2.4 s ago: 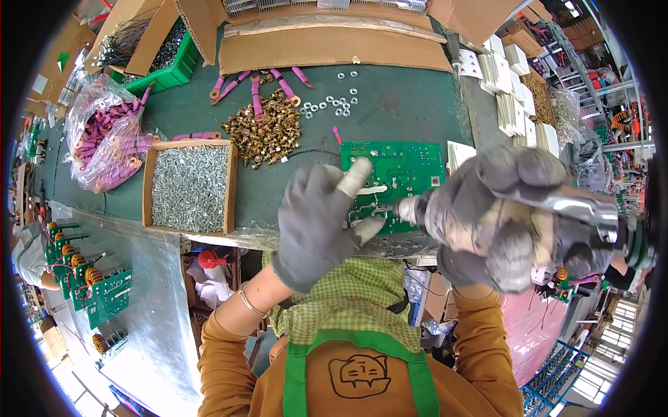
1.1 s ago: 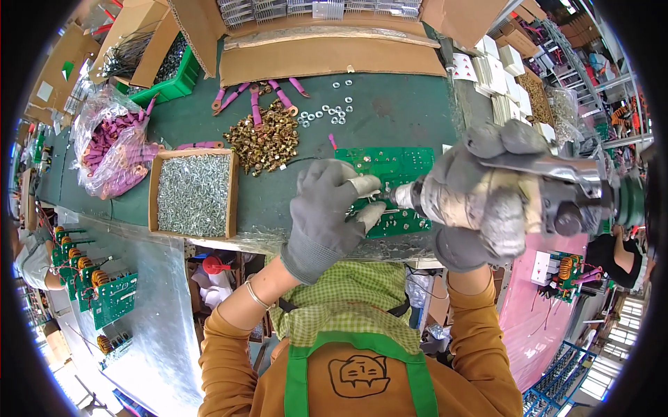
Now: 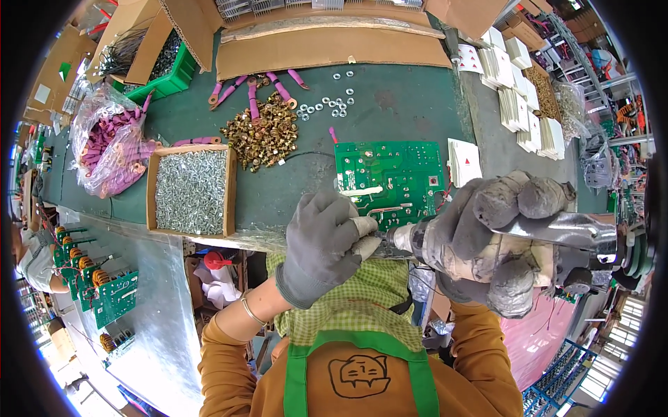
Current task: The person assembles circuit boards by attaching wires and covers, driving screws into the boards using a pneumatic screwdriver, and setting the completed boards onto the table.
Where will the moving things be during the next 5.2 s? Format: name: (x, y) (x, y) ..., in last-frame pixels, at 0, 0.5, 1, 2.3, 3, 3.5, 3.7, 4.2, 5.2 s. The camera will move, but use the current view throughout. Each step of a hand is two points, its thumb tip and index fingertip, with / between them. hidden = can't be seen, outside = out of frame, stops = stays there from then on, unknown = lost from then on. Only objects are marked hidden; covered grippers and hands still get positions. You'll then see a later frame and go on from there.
pneumatic screwdriver: (517, 250) (518, 195) (502, 169) (516, 258) (512, 248) (525, 231) (558, 226) (544, 219) (535, 272)
left hand: (368, 242)/(369, 225) (365, 223)/(353, 172) (368, 225)/(350, 176) (372, 238)/(379, 199) (340, 208)/(364, 181) (329, 224)/(319, 174) (203, 204)/(192, 182) (192, 191)/(188, 173) (390, 256)/(392, 233)
right hand: (480, 192)/(460, 157) (479, 182)/(475, 200) (381, 196)/(388, 164) (483, 295)/(478, 234) (471, 222)/(461, 194) (529, 265)/(511, 269) (548, 263)/(556, 241) (511, 244)/(500, 228) (506, 245)/(472, 215)

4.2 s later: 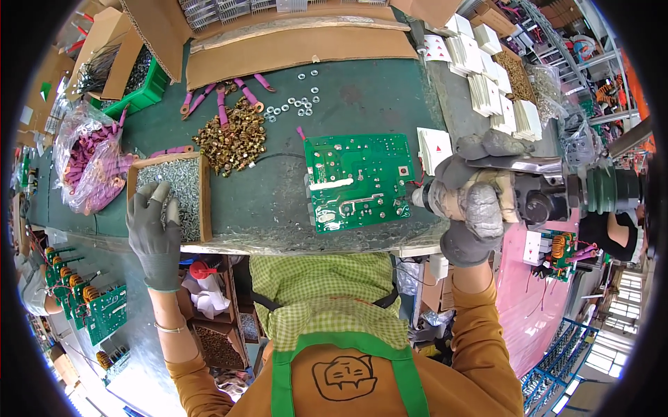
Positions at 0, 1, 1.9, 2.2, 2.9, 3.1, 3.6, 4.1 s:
pneumatic screwdriver: (517, 195) (513, 250) (509, 238) (463, 94) (418, 42) stops
green circuit board: (358, 181) (358, 181) (362, 182) (360, 180) (322, 182) (247, 194) (314, 194) (378, 170)
left hand: (169, 201)/(164, 183) (364, 248)/(362, 225) (349, 242)/(341, 198) (348, 237)/(339, 198) (285, 220)/(270, 182) (218, 233)/(223, 193) (260, 223)/(260, 178) (309, 163)/(298, 135)
right hand: (487, 226)/(473, 211) (480, 226)/(442, 200) (486, 212)/(457, 187) (490, 108)/(480, 87) (368, 167)/(374, 120) (331, 227)/(359, 130) (318, 243)/(318, 189) (384, 219)/(389, 173)

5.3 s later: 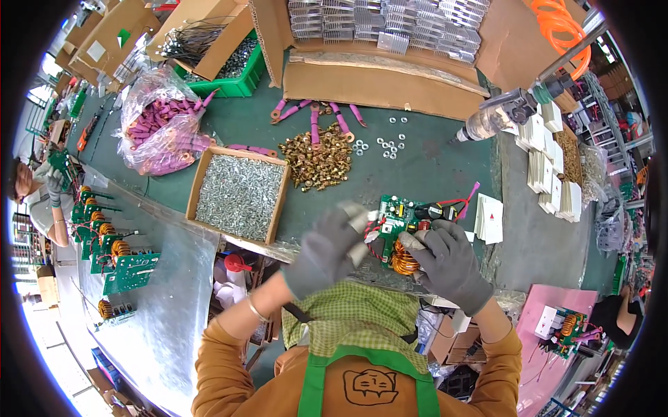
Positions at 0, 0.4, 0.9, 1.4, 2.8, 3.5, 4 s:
pneumatic screwdriver: (501, 113) (501, 113) (504, 116) (519, 211) (432, 291) (516, 287) (524, 260)
pink sleeved wire with ring lugs: (315, 127) (315, 127) (315, 127) (315, 127) (315, 127) (313, 132) (342, 196)
left hand: (360, 247)/(371, 217) (317, 150)/(325, 135) (335, 179)/(335, 171) (353, 227)/(370, 229) (353, 255)/(376, 256) (309, 125)/(325, 116) (315, 202)/(336, 182)
right hand: (418, 268)/(405, 237) (419, 280)/(430, 232) (501, 126)/(506, 101) (495, 218)/(478, 202) (443, 265)/(418, 219) (505, 307)/(519, 234) (499, 273)/(531, 232)

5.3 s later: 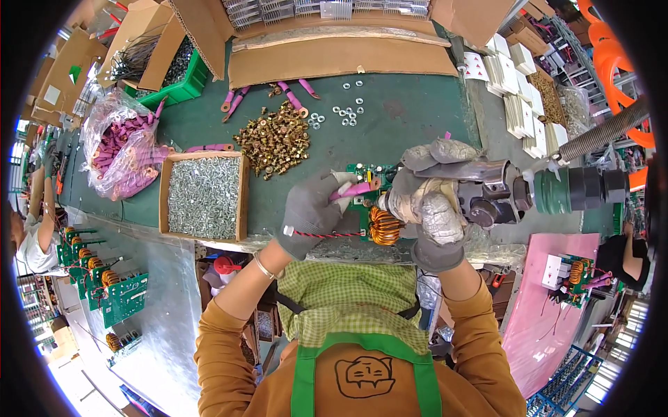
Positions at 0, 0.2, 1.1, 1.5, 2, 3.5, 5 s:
pneumatic screwdriver: (480, 195) (482, 194) (455, 203) (451, 205) (456, 167) (451, 40) (490, 73)
pink sleeved wire with ring lugs: (355, 190) (336, 198) (344, 205) (346, 204) (344, 205) (292, 205) (292, 205)
white cover with red triangle: (466, 157) (466, 157) (466, 157) (466, 157) hidden (460, 208) (406, 212)
left hand: (351, 198)/(349, 181) (338, 216)/(328, 191) (337, 219)/(326, 210) (340, 217)/(328, 208) (338, 216)/(333, 202) (156, 179)/(166, 177) (379, 230)/(384, 227)
right hand: (415, 191)/(404, 196) (421, 175)/(405, 173) (360, 208)/(355, 176) (362, 219)/(354, 197) (416, 178)/(416, 133) (447, 234)/(457, 175) (441, 89)/(453, 75)

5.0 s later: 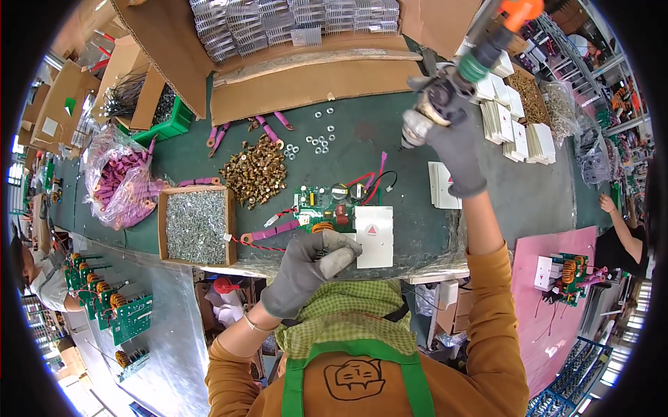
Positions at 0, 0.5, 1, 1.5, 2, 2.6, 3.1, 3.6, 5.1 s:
pneumatic screwdriver: (447, 92) (501, 268) (494, 272) (514, 236) (497, 219) (473, 309) (447, 298) (468, 299) (456, 297)
left hand: (349, 252)/(356, 249) (365, 271)/(370, 255) (368, 277)/(375, 240) (351, 271)/(372, 237) (347, 272)/(374, 237) (334, 241)/(372, 248) (339, 250)/(378, 255) (367, 276)/(370, 263) (364, 273)/(372, 256)
right hand: (404, 111)/(416, 94) (504, 295)/(465, 241) (488, 288)/(470, 237) (447, 263)/(451, 221) (377, 238)/(386, 200) (487, 289)/(462, 246) (442, 319)/(439, 220) (452, 275)/(436, 190) (475, 332)/(477, 221)

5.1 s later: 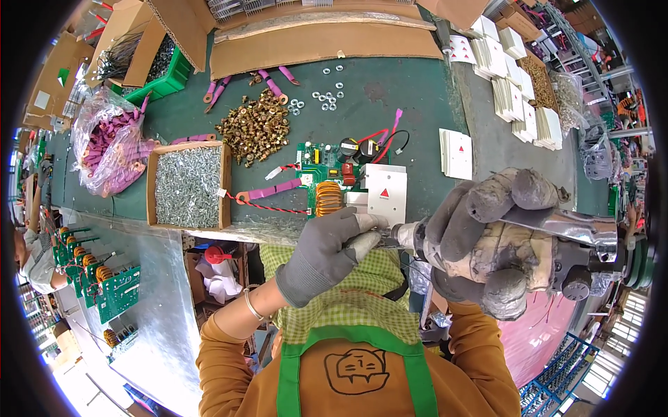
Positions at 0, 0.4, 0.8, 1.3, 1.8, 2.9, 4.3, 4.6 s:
pneumatic screwdriver: (522, 250) (535, 232) (516, 223) (504, 241) (539, 277) (525, 281) (521, 255) (516, 226)
left hand: (373, 239)/(382, 221) (366, 246)/(352, 191) (373, 243)/(358, 186) (359, 216)/(351, 183) (374, 260)/(382, 222) (380, 263)/(377, 246) (379, 244)/(369, 211) (376, 239)/(359, 194)
right hand: (514, 303)/(521, 175) (490, 275)/(513, 170) (416, 227)/(416, 193) (477, 241)/(475, 202) (519, 316)/(548, 223) (522, 313)/(528, 248) (500, 257)/(481, 217) (505, 276)/(489, 250)

